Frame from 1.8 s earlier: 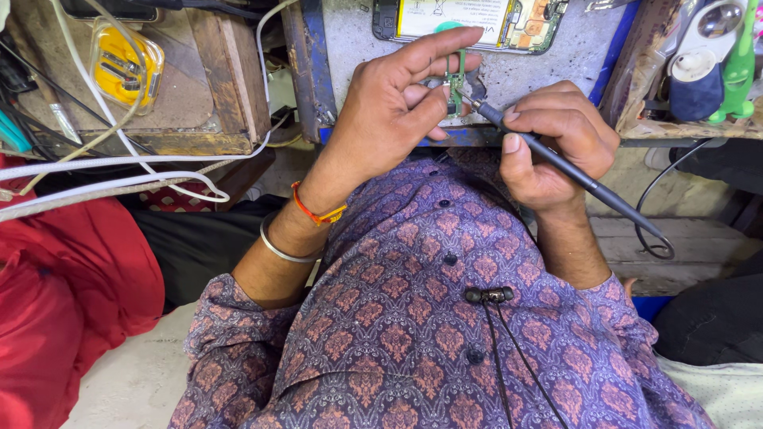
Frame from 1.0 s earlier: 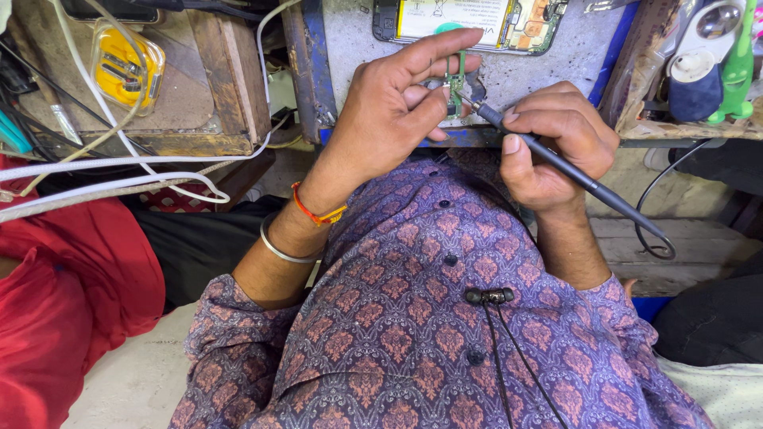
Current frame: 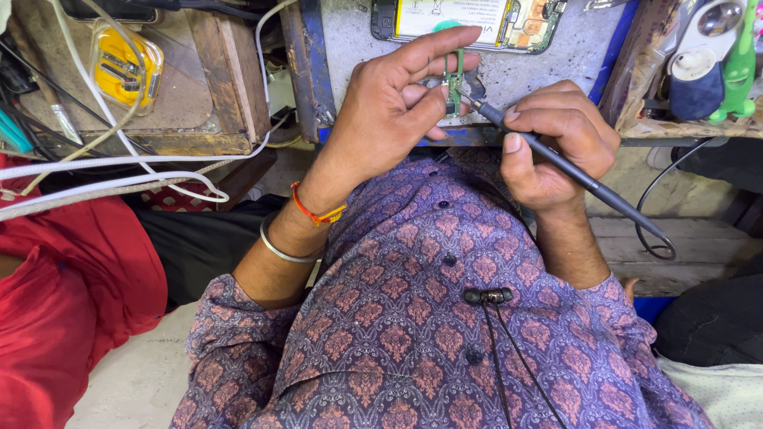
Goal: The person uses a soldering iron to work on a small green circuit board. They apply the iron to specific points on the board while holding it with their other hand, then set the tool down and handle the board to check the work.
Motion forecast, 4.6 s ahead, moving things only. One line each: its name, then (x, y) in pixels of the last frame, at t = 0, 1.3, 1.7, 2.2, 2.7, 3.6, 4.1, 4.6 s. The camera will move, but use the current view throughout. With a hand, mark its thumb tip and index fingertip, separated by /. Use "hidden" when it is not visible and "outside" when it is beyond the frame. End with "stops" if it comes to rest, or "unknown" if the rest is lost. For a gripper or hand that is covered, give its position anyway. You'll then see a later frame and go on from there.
black soldering iron: (564, 166) (574, 165) (572, 169) (587, 163) (624, 175) (562, 148) (604, 158) (559, 155)
small green circuit board: (454, 91) (452, 91) (453, 93) (457, 89) (463, 100) (438, 75) (461, 82) (453, 73)
left hand: (440, 93)/(471, 28) (437, 94)/(467, 31) (439, 97)/(466, 30) (444, 93)/(469, 20) (451, 99)/(468, 39) (442, 103)/(447, 25) (458, 110)/(459, 41) (456, 105)/(450, 24)
right hand: (507, 129)/(520, 120) (514, 129)/(525, 119) (514, 135)/(526, 123) (545, 138)/(538, 108) (582, 147)/(563, 110) (522, 113)/(549, 96) (541, 121)/(559, 108) (498, 120)/(521, 111)

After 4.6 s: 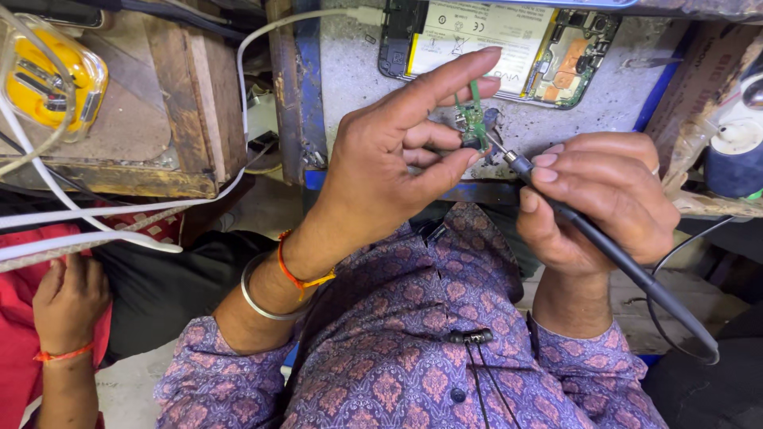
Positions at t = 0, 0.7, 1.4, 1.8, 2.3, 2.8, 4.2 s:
black soldering iron: (596, 236) (584, 230) stops
right hand: (523, 184)/(550, 175) (518, 170)/(543, 164) (514, 173)/(542, 167) (513, 172)/(541, 165) (513, 172)/(541, 166) (515, 171)/(543, 165) (511, 173)/(534, 166)

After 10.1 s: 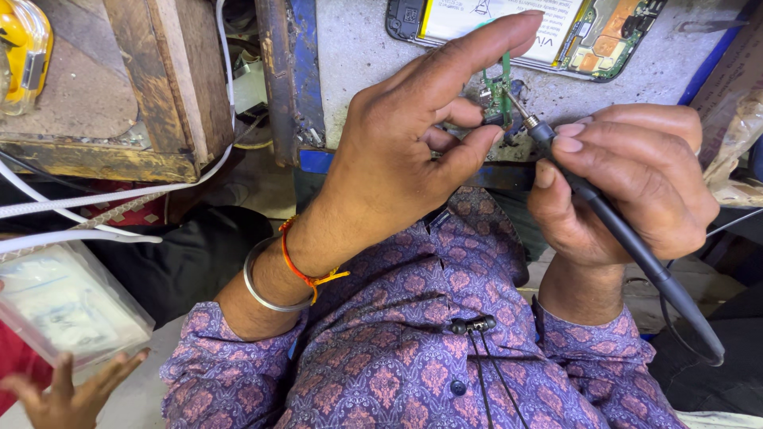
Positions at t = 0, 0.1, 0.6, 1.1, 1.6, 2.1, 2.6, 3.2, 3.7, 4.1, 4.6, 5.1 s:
left hand: (483, 139)/(507, 37) (482, 137)/(507, 37) (486, 134)/(507, 36) (483, 134)/(506, 35) (485, 135)/(508, 40) (481, 137)/(502, 41) (484, 135)/(507, 37) (486, 134)/(503, 39) (484, 137)/(506, 43) (483, 138)/(504, 43) (486, 137)/(509, 38) (497, 132)/(513, 35)

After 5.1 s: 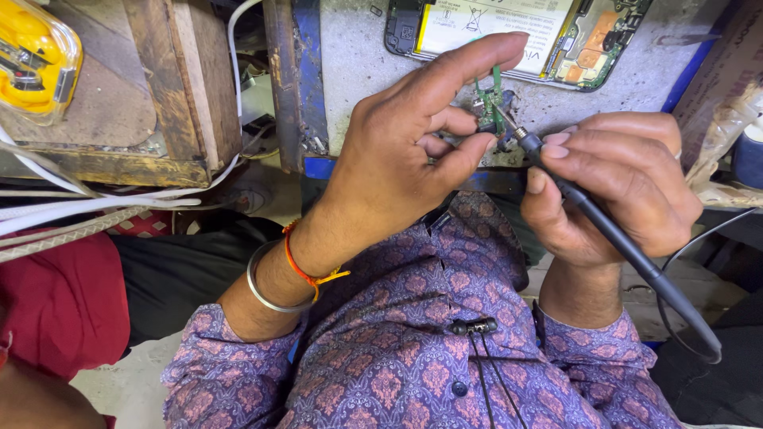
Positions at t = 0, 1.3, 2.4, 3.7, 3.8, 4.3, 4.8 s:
black soldering iron: (604, 225) (611, 237) (617, 218) stops

